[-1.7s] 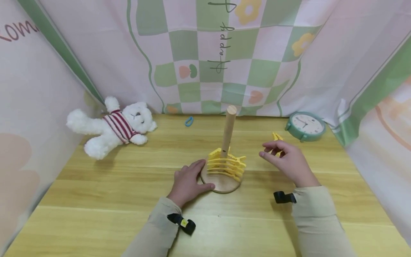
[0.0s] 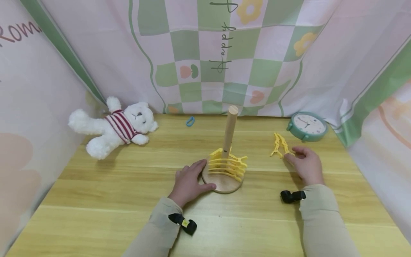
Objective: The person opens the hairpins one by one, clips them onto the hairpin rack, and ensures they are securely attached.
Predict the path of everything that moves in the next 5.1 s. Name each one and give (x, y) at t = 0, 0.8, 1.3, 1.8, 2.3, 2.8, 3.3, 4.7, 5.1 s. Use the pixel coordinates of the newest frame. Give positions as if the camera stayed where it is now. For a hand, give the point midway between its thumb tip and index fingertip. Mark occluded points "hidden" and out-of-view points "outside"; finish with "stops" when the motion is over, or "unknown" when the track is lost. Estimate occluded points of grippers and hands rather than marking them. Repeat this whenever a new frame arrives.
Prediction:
yellow hair clip: (284, 145) (287, 145) (295, 141) (292, 137) (279, 132) (266, 133) (258, 135) (234, 147) (231, 148)
right hand: (297, 150) (301, 152) (312, 148) (308, 143) (298, 140) (286, 141) (280, 144) (254, 157) (250, 158)

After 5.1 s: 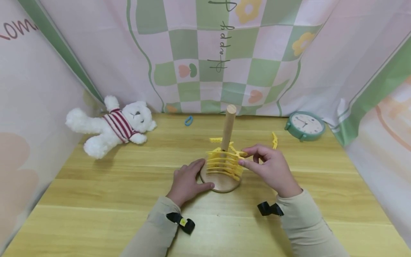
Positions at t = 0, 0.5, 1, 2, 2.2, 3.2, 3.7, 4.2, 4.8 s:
right hand: (249, 157) (248, 159) (250, 155) (251, 156) (255, 154) (284, 142) (277, 149) (285, 154) (293, 147)

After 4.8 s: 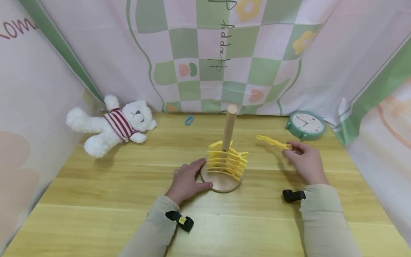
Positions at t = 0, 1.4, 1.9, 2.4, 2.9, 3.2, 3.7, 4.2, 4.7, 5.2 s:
yellow hair clip: (274, 143) (246, 140) (236, 141) (232, 143) stops
right hand: (294, 146) (266, 150) (254, 152) (253, 155) (249, 161) (244, 163) (254, 153) stops

